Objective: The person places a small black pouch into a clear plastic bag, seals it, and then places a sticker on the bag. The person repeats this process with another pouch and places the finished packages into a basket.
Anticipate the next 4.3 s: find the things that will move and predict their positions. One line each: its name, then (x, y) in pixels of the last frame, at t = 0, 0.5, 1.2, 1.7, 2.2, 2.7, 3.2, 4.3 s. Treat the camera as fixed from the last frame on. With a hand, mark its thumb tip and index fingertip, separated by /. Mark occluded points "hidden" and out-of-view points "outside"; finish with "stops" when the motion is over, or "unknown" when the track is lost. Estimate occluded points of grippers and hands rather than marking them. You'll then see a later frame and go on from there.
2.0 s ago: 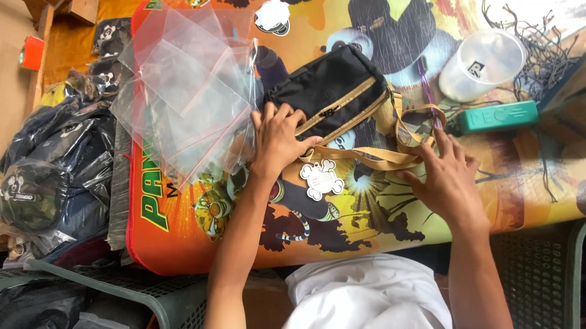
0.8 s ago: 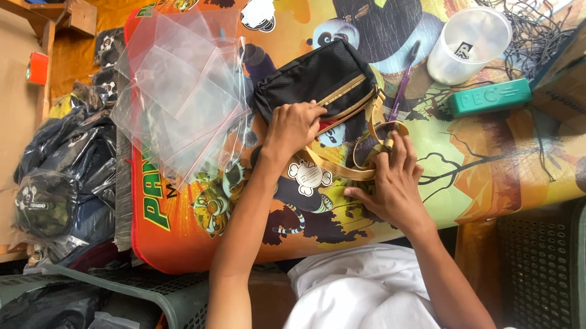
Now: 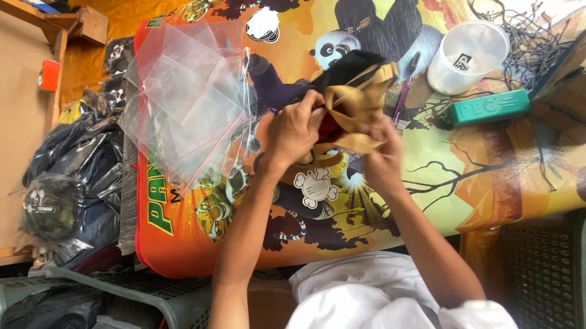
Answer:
black pouch with tan zippers, strap and skull tag: (341, 96) (356, 113) (342, 106) (342, 109) (340, 112) stops
left hand: (317, 111)/(324, 106) (369, 144)/(367, 131) (333, 132)/(323, 123) (338, 131)/(328, 124) (325, 181)/(337, 165) (327, 176)/(331, 175) (327, 183)/(317, 176) (326, 177)/(323, 181)
right hand: (360, 130)/(363, 130) (357, 130)/(357, 128) (354, 165)/(346, 143) (368, 140)/(378, 141) (339, 212)/(354, 164) (360, 181)/(352, 172) (358, 166)/(354, 159) (349, 174)/(345, 160)

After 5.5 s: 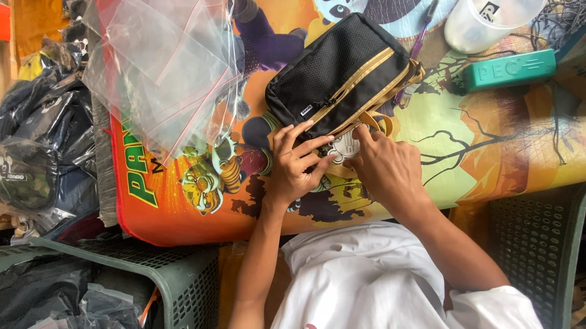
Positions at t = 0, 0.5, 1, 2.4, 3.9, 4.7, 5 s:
black pouch with tan zippers, strap and skull tag: (339, 78) (339, 77) (338, 80) (335, 80) (343, 102) (340, 114) (342, 105)
left hand: (339, 156)/(323, 165) (341, 163)/(334, 153) (328, 157)/(332, 148) (328, 155)/(314, 143) (344, 142)/(346, 144) (313, 136)/(325, 142) (323, 140)/(337, 145)
right hand: (354, 160)/(359, 137) (339, 167)/(341, 137) (344, 170)/(342, 154) (339, 128)/(337, 126) (328, 145)/(331, 133) (329, 145)/(331, 143) (325, 130)/(325, 129)

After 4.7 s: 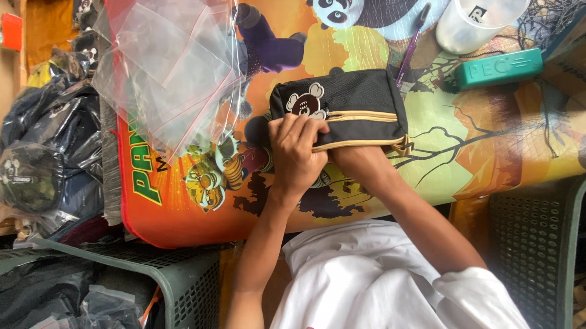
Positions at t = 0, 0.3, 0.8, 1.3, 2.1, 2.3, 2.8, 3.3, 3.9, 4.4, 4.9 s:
left hand: (313, 129)/(325, 134) (323, 134)/(336, 137) (316, 131)/(326, 126) (348, 126)/(354, 122) (314, 141)/(323, 134) (305, 140)/(315, 140) (335, 145)/(338, 149) (340, 149)/(340, 154) (344, 136)/(329, 143) (355, 143)/(346, 147) (339, 137)/(332, 142)
right hand: (329, 141)/(331, 140) (325, 128)/(325, 127) (380, 150)/(364, 140) (392, 135)/(401, 125) (395, 118)/(396, 106) (393, 116)/(398, 108) (330, 155)/(330, 153) (306, 145)/(314, 145) (349, 150)/(328, 130) (336, 156)/(339, 150) (349, 155)/(341, 156)

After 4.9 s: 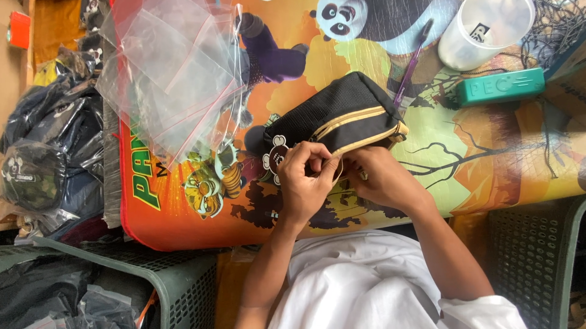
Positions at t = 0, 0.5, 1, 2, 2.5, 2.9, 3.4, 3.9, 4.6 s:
left hand: (337, 154)/(330, 159) (345, 159)/(337, 162) (326, 183)/(323, 179) (330, 174)/(319, 177) (306, 162)/(314, 172) (331, 165)/(318, 168) (333, 165)/(316, 166) (331, 158)/(313, 162) (312, 190)/(292, 161)
right hand: (348, 170)/(340, 171) (331, 165)/(329, 157) (332, 176)/(337, 177) (329, 164)/(342, 165) (329, 181)/(337, 188) (323, 170)/(330, 170) (317, 161)/(325, 155) (330, 178)/(327, 175) (349, 192)/(335, 182)

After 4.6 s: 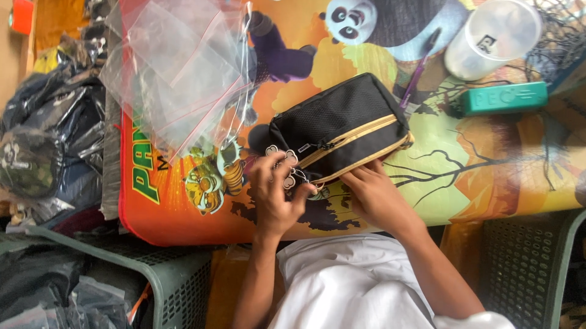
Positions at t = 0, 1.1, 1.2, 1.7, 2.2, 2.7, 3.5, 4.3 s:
black pouch with tan zippers, strap and skull tag: (340, 128) (337, 130) (337, 128) (339, 121) (338, 124) (335, 127) (336, 128) (326, 115)
left hand: (315, 189)/(296, 160) (297, 128)/(294, 109) (312, 123)/(308, 104) (331, 139)/(335, 117) (340, 144)/(332, 108) (329, 149)/(305, 105) (322, 140)/(303, 99) (297, 138)/(269, 107)
right hand: (350, 194)/(337, 183) (366, 185)/(359, 179) (354, 163)/(365, 130) (345, 154)/(346, 127) (328, 164)/(337, 139) (324, 129)/(324, 113) (331, 116)/(336, 91) (333, 102)/(343, 70)

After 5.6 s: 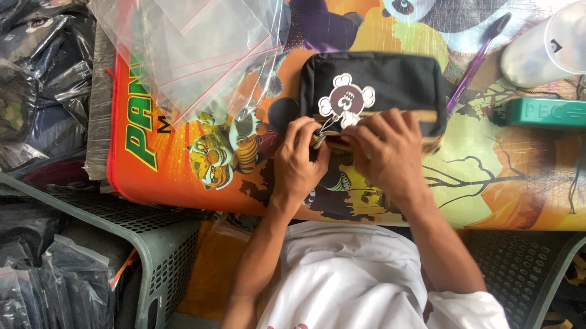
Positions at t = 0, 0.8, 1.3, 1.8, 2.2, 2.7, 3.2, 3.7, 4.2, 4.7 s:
black pouch with tan zippers, strap and skull tag: (372, 101) (366, 112) (367, 111) (369, 112) (358, 118) (354, 117) (352, 113) (350, 113) (346, 113) (314, 129)
purple toothbrush: (474, 66) (474, 66) (474, 66) (474, 66) (474, 66) (469, 74) (423, 143) (431, 126) (407, 108) (394, 77)
left hand: (323, 139)/(323, 127) (319, 147)/(307, 117) (357, 155)/(340, 128) (350, 159)/(348, 148) (344, 147)/(330, 147) (369, 180)/(366, 155) (364, 167)/(357, 154) (361, 160)/(356, 154) (357, 161)/(354, 149) (262, 125)/(247, 101)
right hand: (348, 133)/(347, 131) (337, 104)/(347, 72) (339, 107)/(345, 80) (378, 126)/(385, 86) (460, 97)/(497, 75) (467, 121)/(475, 105) (460, 160)/(452, 157) (458, 144)/(453, 147) (430, 119)/(428, 118) (400, 105)/(414, 74)

